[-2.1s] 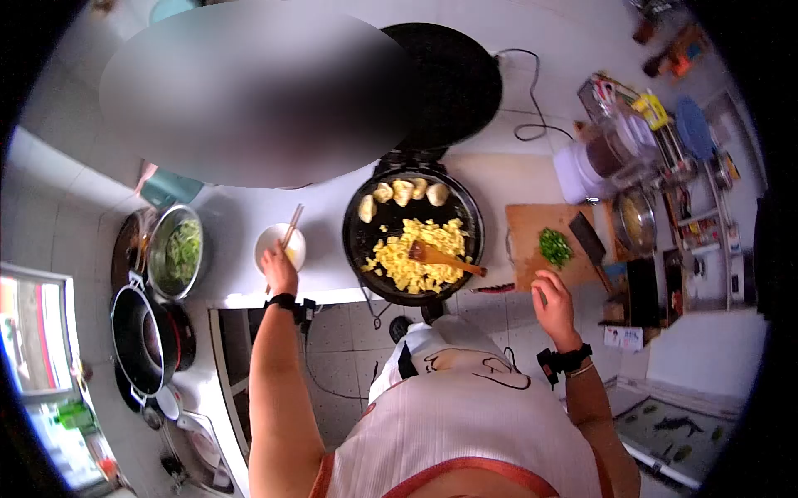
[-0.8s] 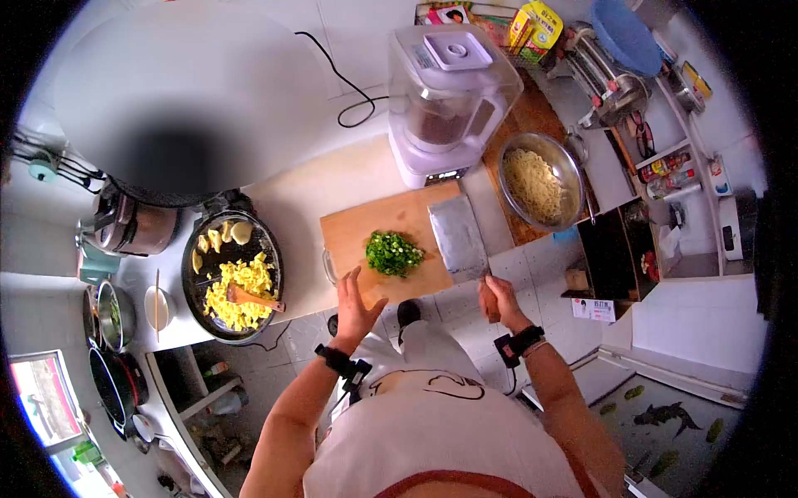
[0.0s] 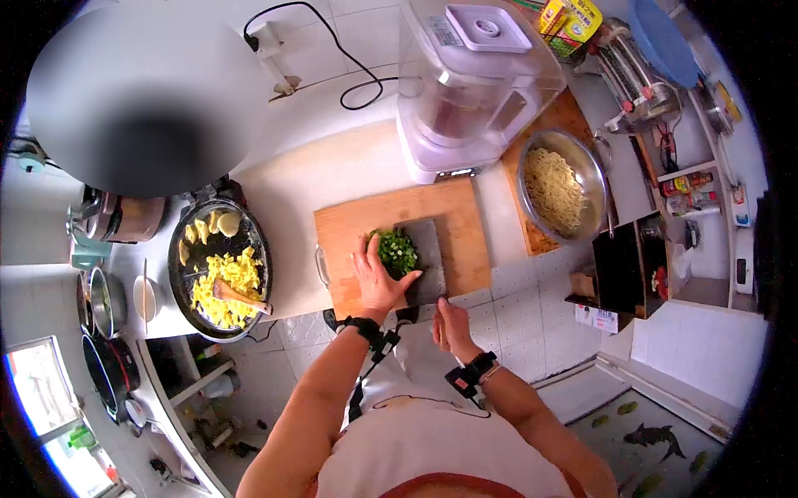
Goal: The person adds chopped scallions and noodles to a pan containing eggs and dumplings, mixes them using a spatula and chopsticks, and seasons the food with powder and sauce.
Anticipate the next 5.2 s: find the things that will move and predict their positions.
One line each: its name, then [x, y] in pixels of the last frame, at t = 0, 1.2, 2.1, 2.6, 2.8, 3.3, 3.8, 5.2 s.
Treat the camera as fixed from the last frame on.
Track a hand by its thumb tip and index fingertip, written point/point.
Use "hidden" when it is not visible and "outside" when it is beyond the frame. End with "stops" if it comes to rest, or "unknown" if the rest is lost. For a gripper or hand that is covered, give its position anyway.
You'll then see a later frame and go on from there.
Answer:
cleaver with wooden handle: [424, 261] [231, 290] [207, 284] [212, 277] [247, 276] [440, 279] [467, 274] [407, 267]
chopped scallions: [395, 251] [228, 271] [200, 269] [208, 279] stops
left hand: [415, 273]/[375, 236] [227, 283]/[210, 275] [200, 280]/[193, 276] [200, 286]/[193, 279] [212, 294]/[206, 282] [366, 260]/[366, 230] [371, 249]/[381, 238] [370, 285]/[369, 270]
right hand: [440, 301]/[436, 321] [268, 317]/[279, 335] [244, 312]/[260, 322] [252, 304]/[264, 318] [294, 308]/[306, 323] [465, 325]/[461, 337] [485, 320]/[482, 330] [426, 313]/[427, 325]

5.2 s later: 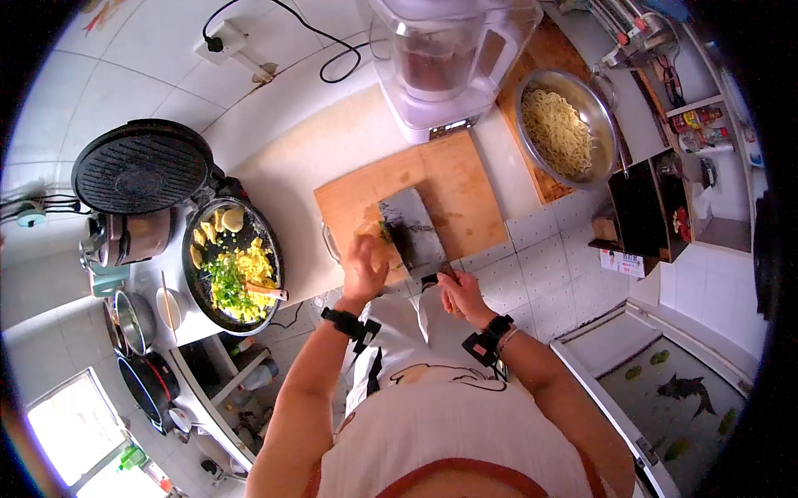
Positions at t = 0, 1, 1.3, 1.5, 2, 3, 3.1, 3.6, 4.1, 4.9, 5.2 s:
cleaver with wooden handle: [414, 232] [400, 241] [367, 241] [297, 264] [257, 256] [431, 186] [428, 188] [418, 194] stops
wooden spatula: [263, 290] [263, 290] [263, 290] [263, 290] [263, 290] [263, 290] [263, 290] [263, 290] [263, 290] [235, 297] [232, 296]
left hand: [380, 255]/[376, 240] [369, 238]/[372, 226] [314, 255]/[308, 242] [279, 264]/[270, 254] [225, 288]/[220, 278] [387, 239]/[384, 237] [336, 254]/[333, 252] [222, 275]/[219, 272] [218, 313]/[206, 303] [279, 357]/[278, 353] [272, 357]/[272, 352]
right hand: [441, 276]/[444, 288] [425, 283]/[424, 297] [403, 281]/[405, 295] [333, 294]/[345, 306] [290, 285]/[303, 296] [468, 233]/[473, 215] [465, 232]/[471, 215] [487, 224]/[487, 215] [349, 276]/[346, 270] [233, 302]/[229, 298] [234, 302]/[231, 299]

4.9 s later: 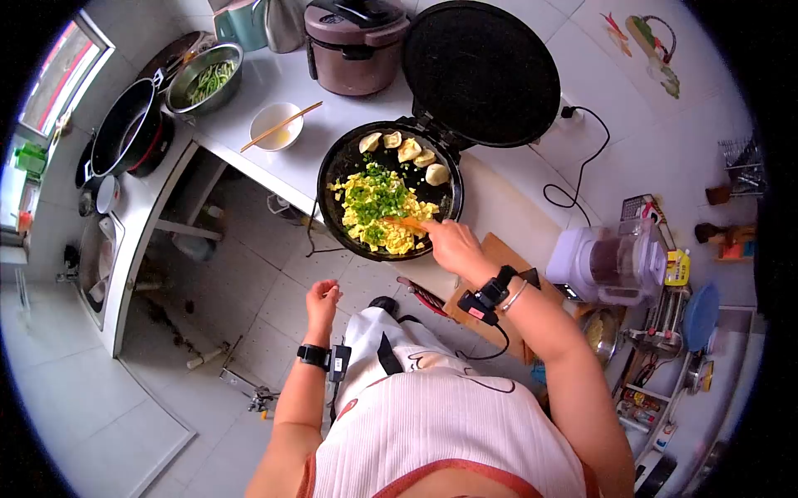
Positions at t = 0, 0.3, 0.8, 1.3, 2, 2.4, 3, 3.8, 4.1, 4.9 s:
wooden spatula: [409, 224] [388, 214] [407, 223] [408, 225] [372, 213] [367, 210] [382, 200] [362, 209] [363, 203] [393, 239]
right hand: [439, 238]/[428, 227] [417, 231]/[405, 221] [434, 233]/[426, 227] [435, 238]/[421, 228] [398, 233]/[383, 221] [389, 227]/[381, 219] [388, 205]/[385, 201] [389, 222]/[380, 214] [383, 210]/[373, 205] [412, 256]/[406, 249]

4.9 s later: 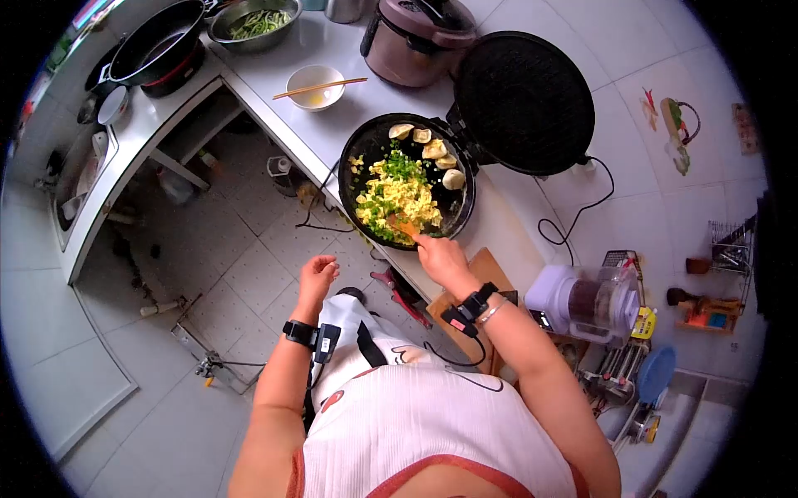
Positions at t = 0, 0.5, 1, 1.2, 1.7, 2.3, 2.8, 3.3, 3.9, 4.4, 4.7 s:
wooden spatula: [405, 228] [415, 208] [427, 223] [440, 209] [431, 198] [439, 231] [426, 189] [414, 166] [435, 242] [409, 197] [411, 215]
left hand: [335, 264]/[336, 260] [340, 265]/[340, 259] [366, 251]/[358, 232] [368, 253]/[360, 236] [365, 258]/[359, 245] [367, 257]/[362, 246] [357, 260]/[353, 249] [349, 261]/[344, 250] [335, 263]/[331, 252] [340, 262]/[337, 253] [342, 263]/[340, 254]
right hand: [424, 247]/[419, 239] [430, 222]/[425, 215] [447, 238]/[441, 231] [451, 219]/[447, 212] [444, 216]/[441, 209] [454, 249]/[450, 241] [440, 204]/[436, 196] [427, 180]/[424, 173] [456, 257]/[451, 249] [422, 212]/[421, 205] [426, 227]/[422, 219]

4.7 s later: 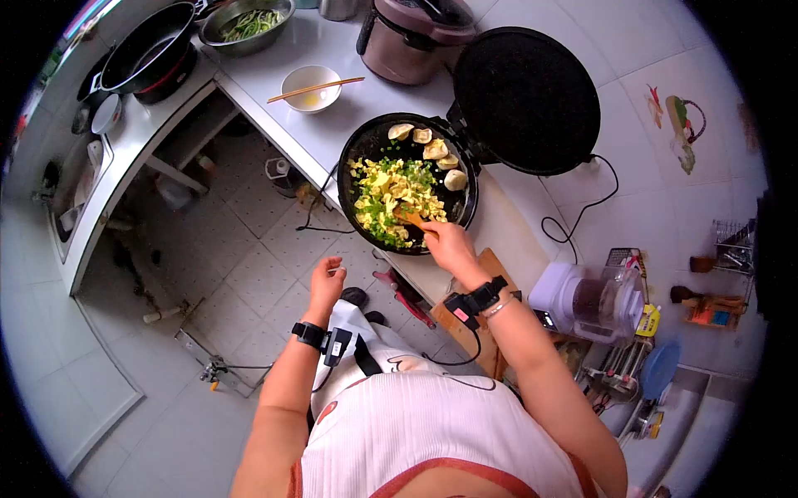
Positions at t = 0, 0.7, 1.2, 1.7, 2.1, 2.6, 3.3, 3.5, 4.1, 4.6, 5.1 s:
chopped scallions: [389, 200] [390, 202] [398, 203] [416, 225] stops
wooden spatula: [413, 219] [405, 212] [426, 235] [433, 240] [440, 251] [440, 251] [440, 251] [428, 235] [458, 176] [416, 160] [448, 109]
steel noodle bowl: [567, 366] [567, 366] [567, 366] [567, 366] [567, 366] [555, 396] [392, 303] [337, 217] [413, 166] [412, 127] [419, 122]
cooked noodles: [562, 364] [562, 364] [562, 364] [562, 364] [562, 364] [548, 394] [392, 298] [331, 219] [401, 161] [421, 129] [425, 137]
scrambled eggs: [395, 195] [395, 196] [400, 202] [413, 217] stops
left hand: [344, 269]/[341, 260] [351, 268]/[347, 258] [355, 266]/[352, 256] [371, 270]/[371, 262] [448, 311]/[448, 307] [511, 364]/[506, 354] [314, 339]/[316, 325] [286, 276]/[273, 243] [352, 207]/[329, 161] [354, 162]/[347, 115] [360, 150]/[353, 100]
right hand: [427, 232]/[424, 223] [422, 230]/[417, 221] [443, 254]/[439, 243] [457, 275]/[468, 255] [531, 384]/[519, 383] [533, 420]/[531, 422] [458, 290]/[471, 272] [432, 255]/[454, 248] [475, 211]/[472, 194] [437, 189]/[428, 180] [457, 142]/[450, 132]

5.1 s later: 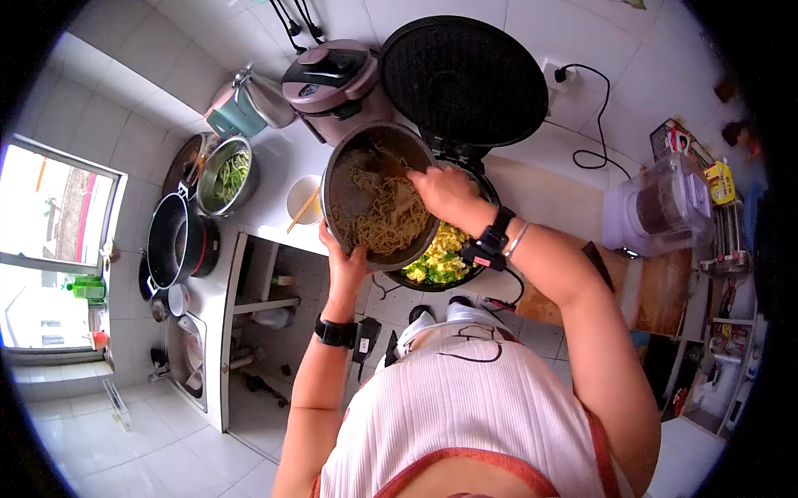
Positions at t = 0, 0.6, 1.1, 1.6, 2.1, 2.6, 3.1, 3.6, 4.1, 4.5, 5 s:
wooden spatula: [395, 164] [395, 225] [402, 188] [419, 199] [439, 209] [423, 217] [421, 206] [420, 213] [420, 206] [423, 214] [441, 216]
steel noodle bowl: [380, 197] [373, 197] [381, 196] [397, 197] [405, 199] [403, 199] [403, 189] [390, 185] [406, 190] [424, 197] [419, 195]
cooked noodles: [388, 212] [388, 206] [391, 218] [402, 221] [428, 227] [434, 233] [446, 252] stops
left hand: [359, 246]/[327, 216] [352, 256]/[322, 222] [352, 247]/[322, 211] [368, 241]/[340, 201] [376, 245]/[349, 202] [368, 251]/[345, 205] [368, 244]/[343, 197] [362, 250]/[331, 211] [365, 251]/[336, 203] [374, 245]/[357, 200] [374, 251]/[355, 199]
right hand: [423, 184]/[414, 177] [414, 232]/[409, 227] [429, 203]/[426, 197] [448, 210]/[446, 209] [466, 226]/[465, 225] [451, 233]/[449, 232] [445, 226]/[445, 224] [440, 227]/[439, 223] [441, 225]/[442, 224] [441, 229]/[438, 222] [465, 241]/[462, 236]

